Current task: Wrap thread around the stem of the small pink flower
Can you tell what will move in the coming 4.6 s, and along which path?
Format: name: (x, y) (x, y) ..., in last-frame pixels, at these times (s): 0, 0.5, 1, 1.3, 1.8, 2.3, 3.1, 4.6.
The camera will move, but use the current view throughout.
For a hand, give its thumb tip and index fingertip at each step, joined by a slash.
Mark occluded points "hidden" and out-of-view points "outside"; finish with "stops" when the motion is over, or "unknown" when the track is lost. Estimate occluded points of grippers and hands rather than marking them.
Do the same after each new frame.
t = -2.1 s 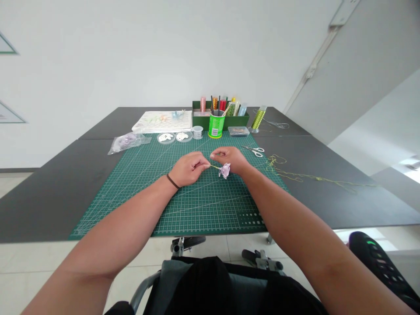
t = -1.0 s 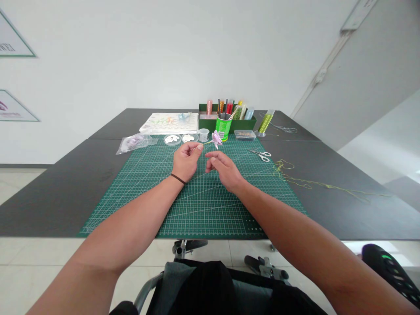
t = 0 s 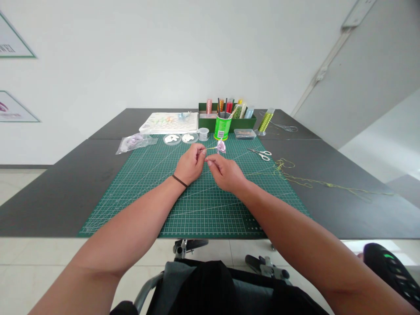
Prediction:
small pink flower with stem: (220, 147) (223, 150) (220, 148) (223, 156) (227, 171) (228, 174) (230, 175) (220, 148)
left hand: (205, 152)/(205, 151) (207, 153)/(208, 154) (207, 153)/(207, 156) (209, 158)/(209, 160) (213, 166)/(213, 169) (215, 168)/(215, 171) (216, 167)/(215, 168) (204, 150)/(204, 153)
right hand: (208, 164)/(205, 162) (211, 161)/(209, 160) (216, 160)/(215, 161) (219, 157)/(214, 158) (221, 152)/(220, 155) (222, 151)/(222, 155) (218, 156)/(219, 157) (210, 165)/(208, 166)

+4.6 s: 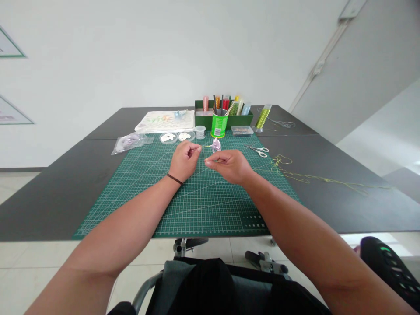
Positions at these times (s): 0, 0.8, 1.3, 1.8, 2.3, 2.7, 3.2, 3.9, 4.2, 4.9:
small pink flower with stem: (215, 145) (226, 169) (228, 172) (228, 168) (218, 146) (212, 140) (218, 144) (225, 162) (230, 168) (231, 174)
left hand: (200, 148)/(200, 151) (210, 163)/(209, 166) (213, 166)/(212, 168) (213, 162)/(210, 164) (200, 147)/(199, 151) (196, 144)/(196, 148) (203, 150)/(202, 152) (209, 160)/(211, 162) (212, 166)/(212, 168) (215, 171)/(214, 173)
right hand: (206, 163)/(204, 165) (219, 147)/(217, 149) (218, 148)/(219, 150) (211, 154)/(212, 156) (205, 164)/(206, 165) (204, 164)/(204, 167) (209, 157)/(208, 161) (219, 146)/(217, 149) (218, 148)/(217, 150) (217, 151)/(218, 152)

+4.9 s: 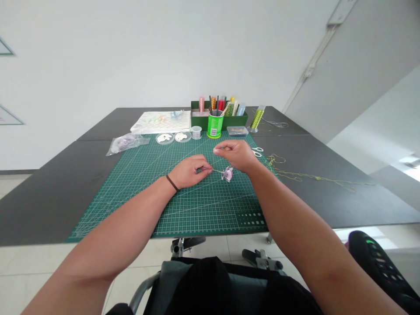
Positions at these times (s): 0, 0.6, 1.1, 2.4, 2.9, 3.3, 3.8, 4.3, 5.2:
small pink flower with stem: (226, 174) (227, 171) (219, 149) (213, 138) (216, 142) (219, 139) (216, 140) stops
left hand: (211, 170)/(210, 173) (212, 166)/(210, 167) (203, 152)/(202, 155) (198, 148)/(199, 150) (201, 151)/(203, 152) (202, 150)/(207, 150) (194, 143)/(197, 140) (207, 153)/(207, 155) (204, 152)/(205, 152)
right hand: (213, 152)/(214, 152) (211, 153)/(212, 154) (206, 159)/(209, 160) (202, 150)/(200, 153) (202, 149)/(206, 152) (206, 146)/(210, 149) (205, 149)/(209, 151) (205, 150)/(208, 153) (205, 151)/(206, 154)

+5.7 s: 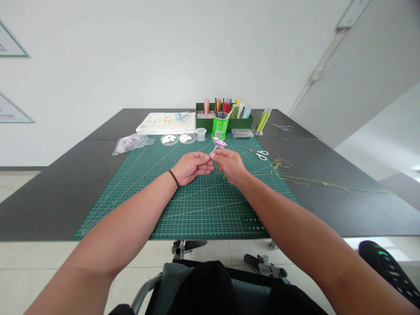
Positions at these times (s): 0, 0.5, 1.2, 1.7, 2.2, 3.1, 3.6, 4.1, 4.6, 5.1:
small pink flower with stem: (219, 144) (218, 143) (213, 140) (208, 139) (220, 164) (230, 175) (219, 144) (208, 134) (212, 139) (221, 163)
left hand: (210, 158)/(210, 160) (209, 156)/(207, 159) (205, 152)/(203, 155) (199, 151)/(198, 154) (208, 164)/(206, 167) (214, 172)/(211, 174) (205, 151)/(200, 155) (196, 144)/(194, 148) (199, 150)/(198, 153) (209, 164)/(207, 167)
right hand: (209, 153)/(211, 156) (208, 154)/(210, 156) (208, 155)/(210, 157) (211, 159)/(214, 163) (218, 153)/(217, 156) (216, 157)/(217, 157) (213, 158)/(215, 160) (212, 160)/(212, 163) (212, 160)/(214, 163) (219, 155)/(218, 156)

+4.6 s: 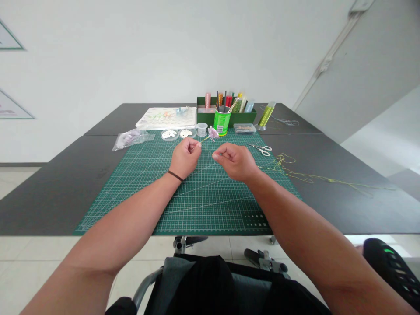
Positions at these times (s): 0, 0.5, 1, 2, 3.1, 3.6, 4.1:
small pink flower with stem: (213, 134) (222, 158) (233, 175) (228, 150) (217, 139) (225, 164) (232, 173)
left hand: (199, 145)/(198, 148) (210, 160)/(208, 163) (216, 172)/(213, 175) (209, 155)/(208, 157) (202, 148)/(201, 150) (211, 163)/(211, 165) (216, 169)/(213, 172)
right hand: (213, 156)/(215, 159) (220, 150)/(219, 151) (221, 148)/(221, 150) (215, 156)/(217, 158) (213, 157)/(211, 160) (221, 148)/(217, 149) (221, 146)/(220, 149)

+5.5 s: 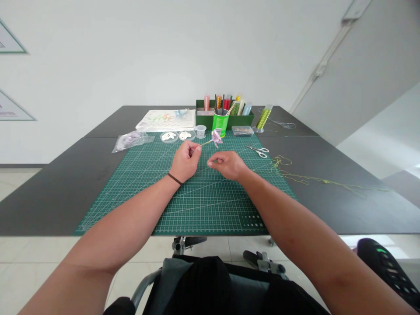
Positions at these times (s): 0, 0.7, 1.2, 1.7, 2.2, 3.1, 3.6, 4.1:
small pink flower with stem: (215, 138) (217, 145) (222, 165) (228, 173) (230, 173) (213, 135) (208, 131) (196, 124)
left hand: (200, 148)/(198, 150) (202, 153)/(202, 155) (207, 163)/(207, 165) (210, 168)/(209, 170) (212, 167)/(210, 169) (196, 145)/(196, 147) (194, 142)/(193, 145) (184, 135)/(184, 138)
right hand: (208, 164)/(208, 166) (211, 162)/(210, 165) (218, 151)/(215, 152) (219, 148)/(219, 150) (215, 155)/(216, 157) (214, 156)/(207, 156) (228, 143)/(218, 141) (208, 160)/(209, 165)

